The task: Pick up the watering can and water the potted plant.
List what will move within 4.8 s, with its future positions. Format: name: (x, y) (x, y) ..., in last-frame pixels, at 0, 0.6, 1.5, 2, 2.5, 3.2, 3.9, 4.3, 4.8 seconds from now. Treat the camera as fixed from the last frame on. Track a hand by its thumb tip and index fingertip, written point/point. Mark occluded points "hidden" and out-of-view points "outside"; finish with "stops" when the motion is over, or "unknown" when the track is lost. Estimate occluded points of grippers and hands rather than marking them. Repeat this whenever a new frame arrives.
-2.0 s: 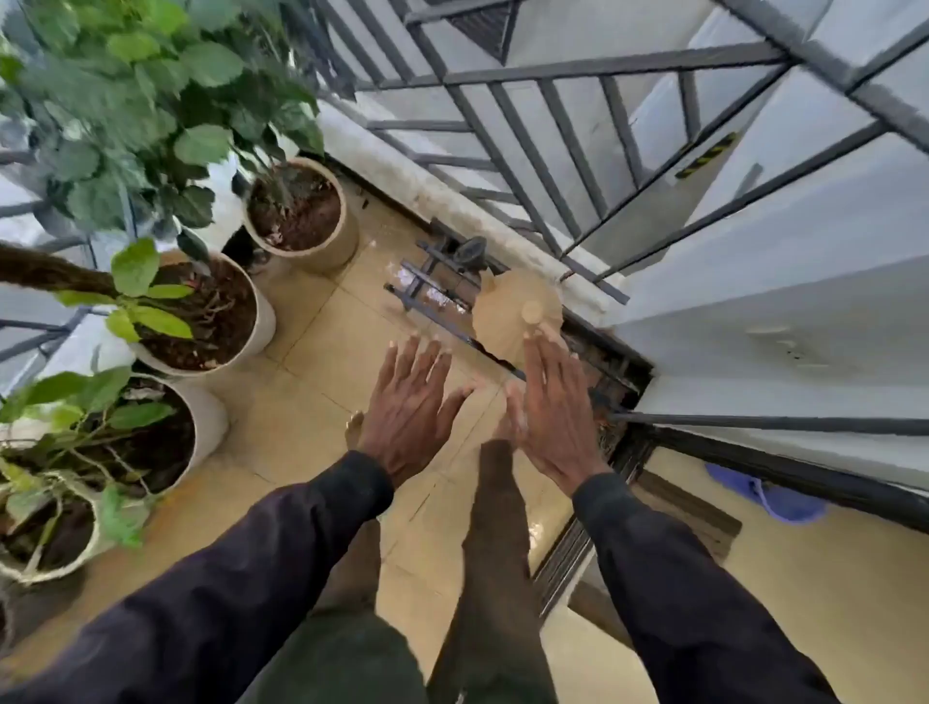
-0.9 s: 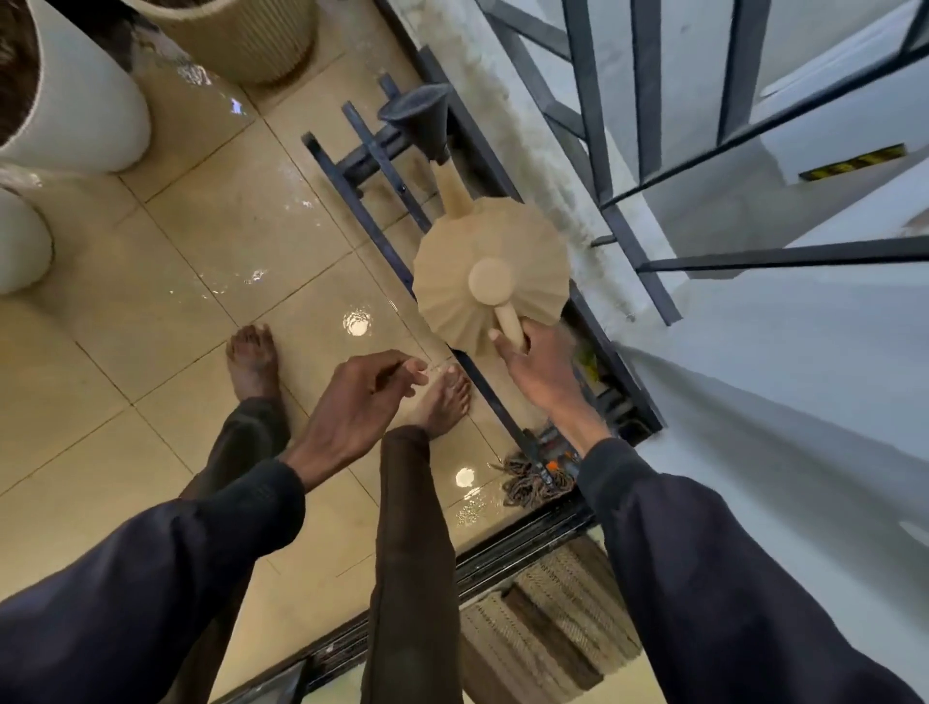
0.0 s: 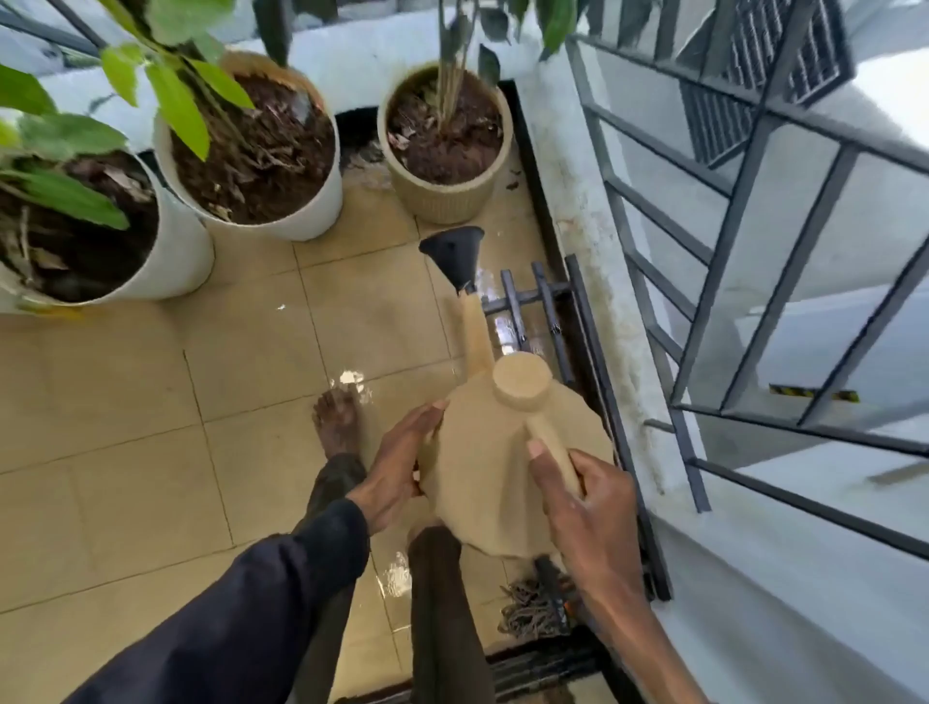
beige watering can: (511, 453) (461, 304) (490, 208) (490, 196) (477, 190) (449, 231) (438, 232) (428, 242) (434, 246)
left hand: (448, 400)/(455, 404) (400, 261)/(431, 291) (406, 183)/(436, 228) (403, 155)/(439, 224) (393, 158)/(423, 211) (394, 200)/(411, 236) (385, 188)/(399, 213) stops
right hand: (531, 453)/(523, 460) (486, 215)/(496, 277) (507, 83)/(515, 128) (507, 70)/(518, 109) (499, 72)/(501, 105) (446, 119)/(448, 156) (463, 146)/(480, 204) (454, 187)/(457, 228) (454, 189)/(487, 263)

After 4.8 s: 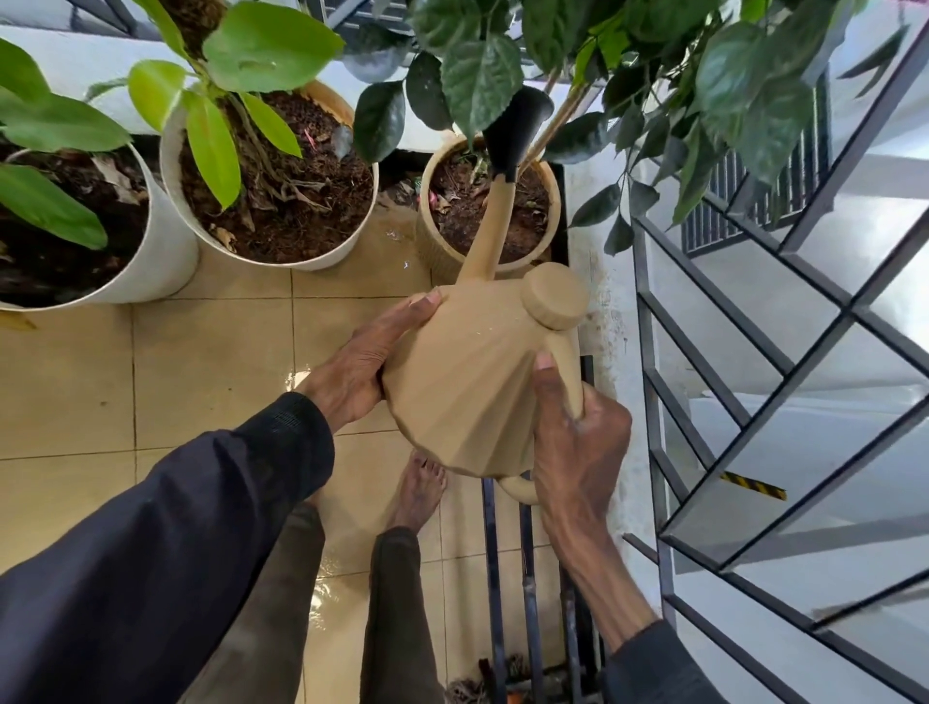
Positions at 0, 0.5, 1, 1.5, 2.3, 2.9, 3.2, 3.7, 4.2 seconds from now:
beige watering can: (478, 370) (489, 373) (496, 382) (493, 393) (329, 396) (248, 362) (226, 360) (211, 355) (196, 362)
left hand: (442, 301)/(448, 311) (451, 312)/(457, 318) (454, 319)/(458, 321) (454, 327)/(454, 328) (257, 360)/(297, 366) (145, 340)/(229, 375) (125, 337)/(201, 371) (104, 325)/(187, 363) (94, 331)/(179, 347)
right hand: (537, 351)/(547, 428) (555, 367)/(564, 430) (560, 373)/(566, 441) (558, 383)/(572, 450) (346, 304)/(368, 364) (229, 236)/(268, 295) (213, 231)/(233, 287) (198, 230)/(251, 289) (199, 257)/(227, 316)

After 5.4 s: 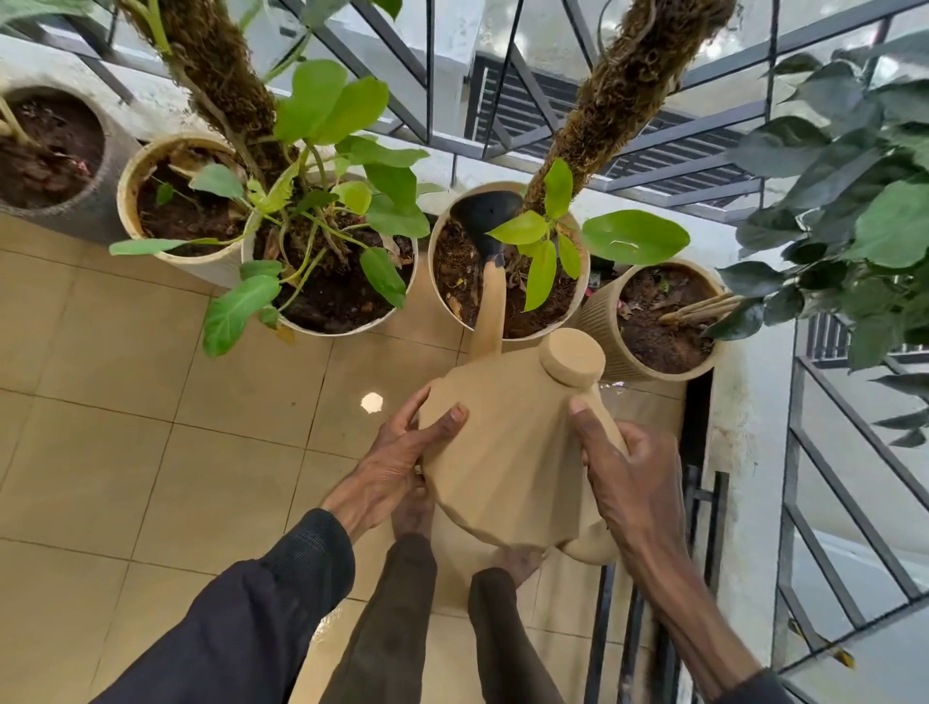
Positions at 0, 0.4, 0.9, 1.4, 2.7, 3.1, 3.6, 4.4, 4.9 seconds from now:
beige watering can: (514, 441) (523, 448) (531, 448) (504, 449) (364, 469) (368, 449) (365, 444) (353, 458) (334, 456)
left hand: (463, 410)/(446, 376) (474, 418)/(457, 382) (483, 418)/(453, 380) (459, 418)/(437, 377) (297, 443)/(315, 435) (290, 430)/(322, 453) (284, 421)/(319, 446) (293, 434)/(307, 430) (285, 438)/(285, 411)
right hand: (576, 398)/(588, 469) (588, 410)/(601, 473) (605, 409)/(623, 474) (577, 415)/(591, 481) (392, 387)/(416, 433) (369, 347)/(414, 389) (366, 334)/(411, 371) (378, 372)/(423, 437) (375, 409)/(409, 461)

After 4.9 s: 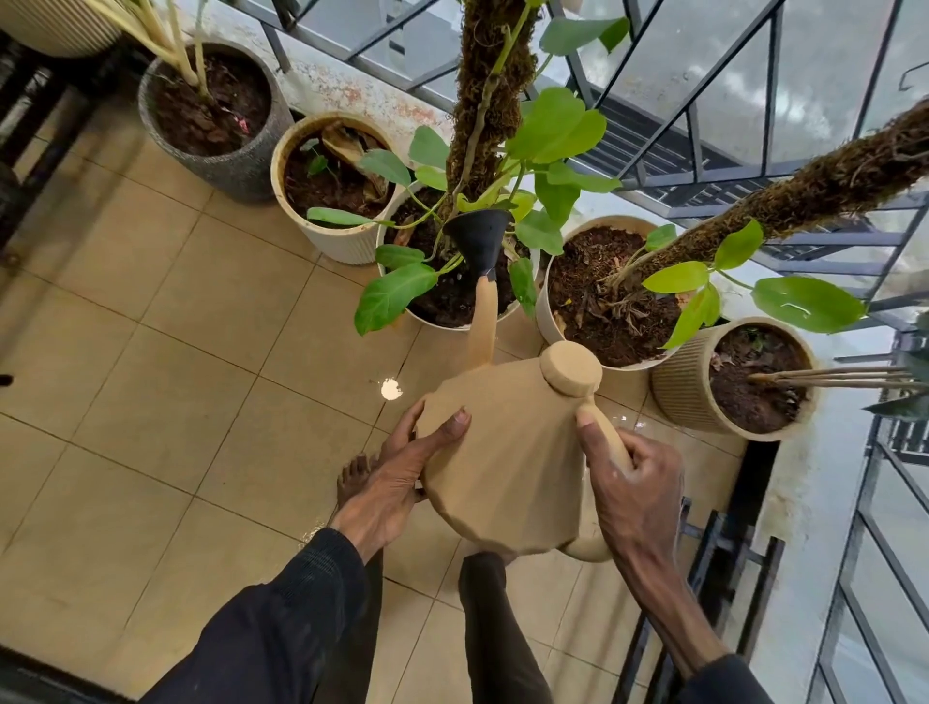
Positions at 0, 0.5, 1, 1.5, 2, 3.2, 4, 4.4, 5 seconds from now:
beige watering can: (509, 450) (503, 450) (512, 457) (530, 464) (545, 473) (262, 360) (232, 227) (213, 197) (212, 209)
left hand: (464, 423)/(431, 395) (457, 424)/(424, 389) (466, 429)/(430, 391) (481, 438)/(442, 396) (500, 450)/(455, 408) (202, 320)/(231, 307) (186, 181)/(219, 227) (172, 156)/(186, 189) (169, 169)/(189, 202)
right hand: (587, 419)/(602, 471) (583, 430)/(583, 469) (591, 438)/(600, 485) (612, 449)/(612, 493) (632, 453)/(639, 501) (305, 295)/(350, 375) (264, 124)/(277, 178) (261, 112)/(261, 154) (256, 120)/(263, 169)

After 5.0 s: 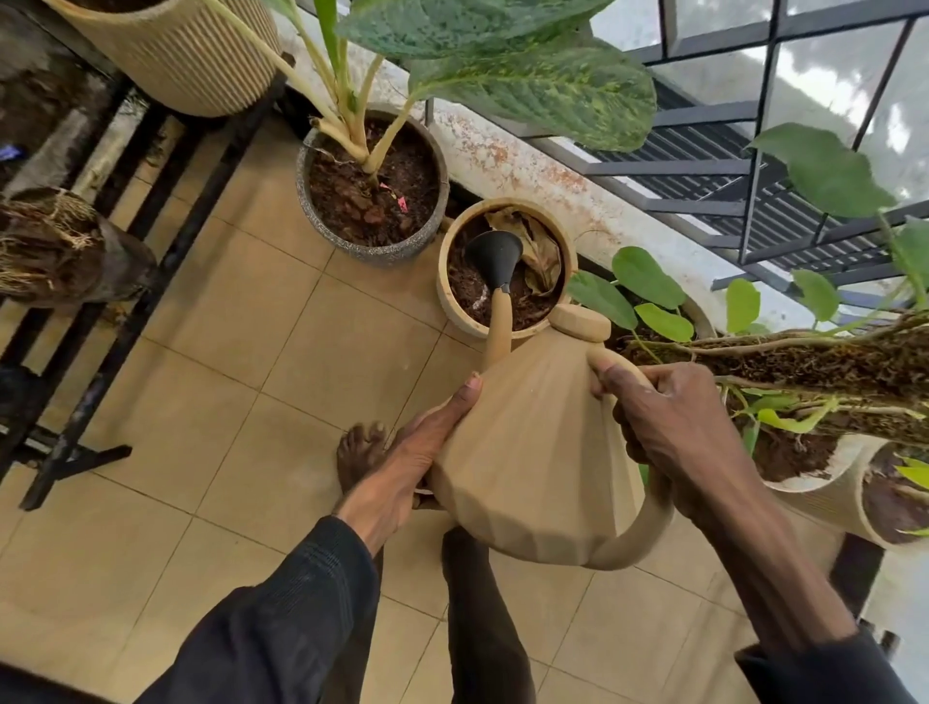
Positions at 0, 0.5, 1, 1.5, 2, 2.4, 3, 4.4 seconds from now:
beige watering can: (537, 447) (539, 443) (546, 451) (547, 458) (541, 464) (545, 466) (537, 464) (390, 364)
left hand: (475, 386)/(476, 407) (488, 384)/(455, 387) (500, 404)/(456, 374) (499, 420)/(455, 373) (498, 429)/(456, 380) (506, 441)/(460, 376) (503, 449)/(450, 372) (303, 309)/(318, 336)
right hand: (600, 356)/(596, 404) (613, 372)/(607, 424) (641, 421)/(627, 463) (644, 439)/(629, 471) (644, 450)/(629, 480) (653, 466)/(632, 506) (648, 470)/(627, 511) (432, 237)/(466, 322)

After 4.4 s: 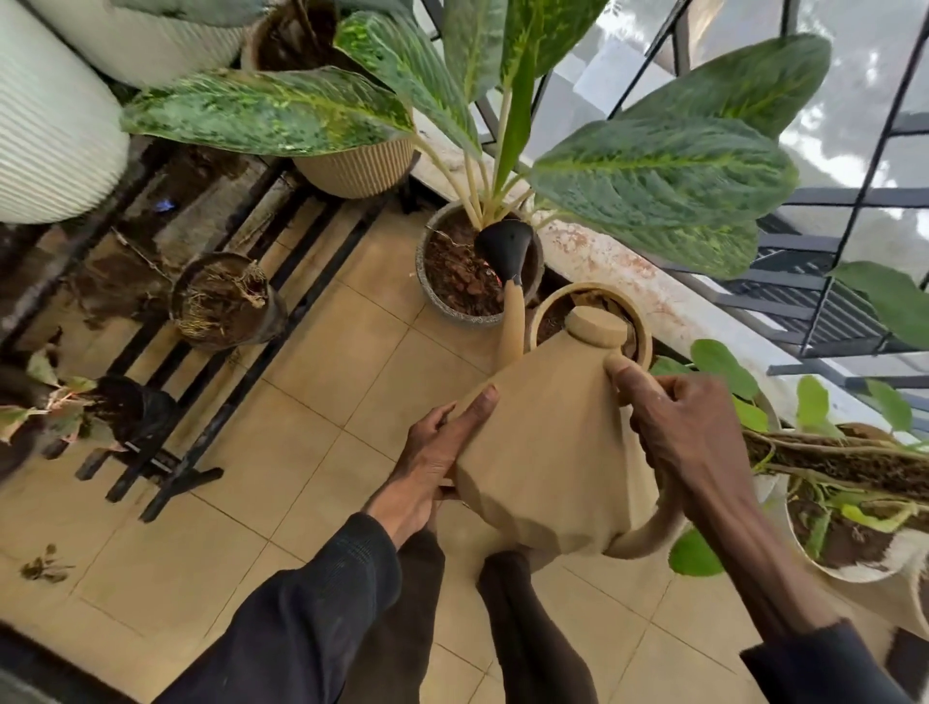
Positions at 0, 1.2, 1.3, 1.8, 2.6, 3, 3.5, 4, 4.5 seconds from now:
beige watering can: (556, 444) (584, 417) (583, 416) (577, 419) (568, 435) (598, 449) (709, 492) (822, 556) (764, 549)
left hand: (493, 394)/(467, 405) (503, 369)/(496, 400) (504, 370)/(496, 400) (500, 371)/(481, 390) (513, 390)/(462, 378) (523, 403)/(471, 369) (631, 426)/(495, 353) (723, 486)/(528, 381) (694, 502)/(518, 403)
right hand: (616, 357)/(624, 418) (626, 313)/(644, 367) (624, 310)/(645, 364) (621, 321)/(630, 375) (664, 365)/(640, 419) (736, 391)/(724, 460) outside outside outside

